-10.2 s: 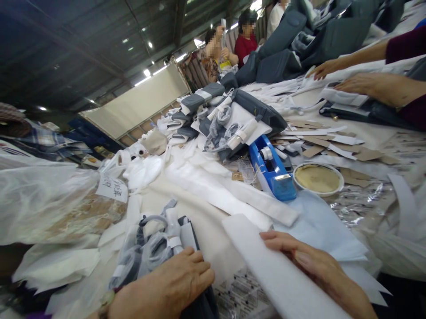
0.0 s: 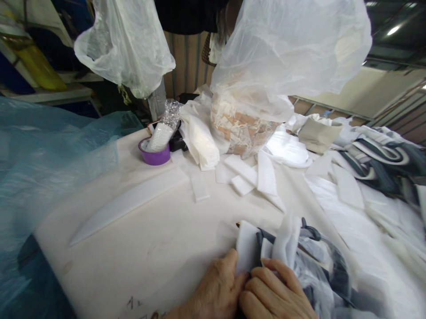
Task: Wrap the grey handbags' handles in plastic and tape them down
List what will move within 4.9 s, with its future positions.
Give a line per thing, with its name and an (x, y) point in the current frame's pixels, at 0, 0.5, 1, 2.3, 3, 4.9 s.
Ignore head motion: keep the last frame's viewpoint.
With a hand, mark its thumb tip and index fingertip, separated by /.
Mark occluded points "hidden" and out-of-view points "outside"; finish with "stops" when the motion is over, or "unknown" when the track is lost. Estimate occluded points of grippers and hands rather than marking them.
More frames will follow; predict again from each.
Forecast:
grey handbag with wrapped handles: (300, 297) outside outside outside hidden hidden
white foam strip: (246, 253) (231, 281) hidden (241, 263) (227, 290) (248, 245)

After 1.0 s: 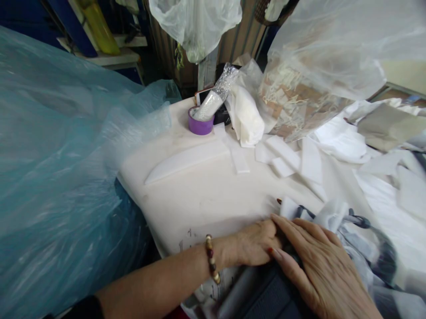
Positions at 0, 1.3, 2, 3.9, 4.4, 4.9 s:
grey handbag with wrapped handles: (313, 288) outside outside hidden hidden hidden
white foam strip: hidden (288, 230) (272, 246) (294, 218) stops
right hand: (273, 247)/(272, 219) (271, 241)/(274, 245) (274, 239)/(270, 238) outside unknown

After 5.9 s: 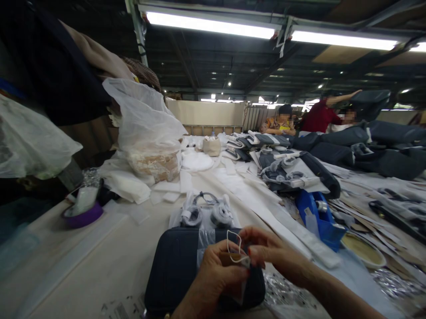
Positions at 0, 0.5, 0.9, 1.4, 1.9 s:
brown hang tag with white string: (238, 269) (236, 278) (247, 295) (258, 273) (251, 287)
left hand: (251, 274)/(243, 260) (248, 305)/(246, 276) outside/(257, 307) (261, 281)/(255, 249) (255, 251)/(258, 251)
right hand: (246, 253)/(239, 243) (258, 236)/(260, 242) (270, 228)/(270, 232) (270, 239)/(265, 239) (261, 245)/(253, 245)

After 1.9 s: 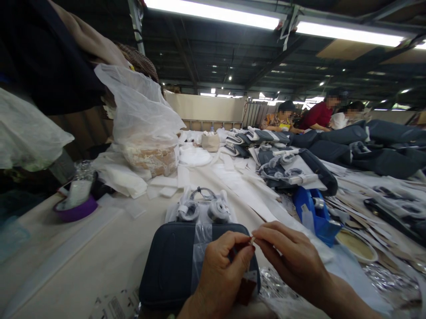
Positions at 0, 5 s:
right hand: (259, 241)/(250, 241) (220, 185)/(218, 183)

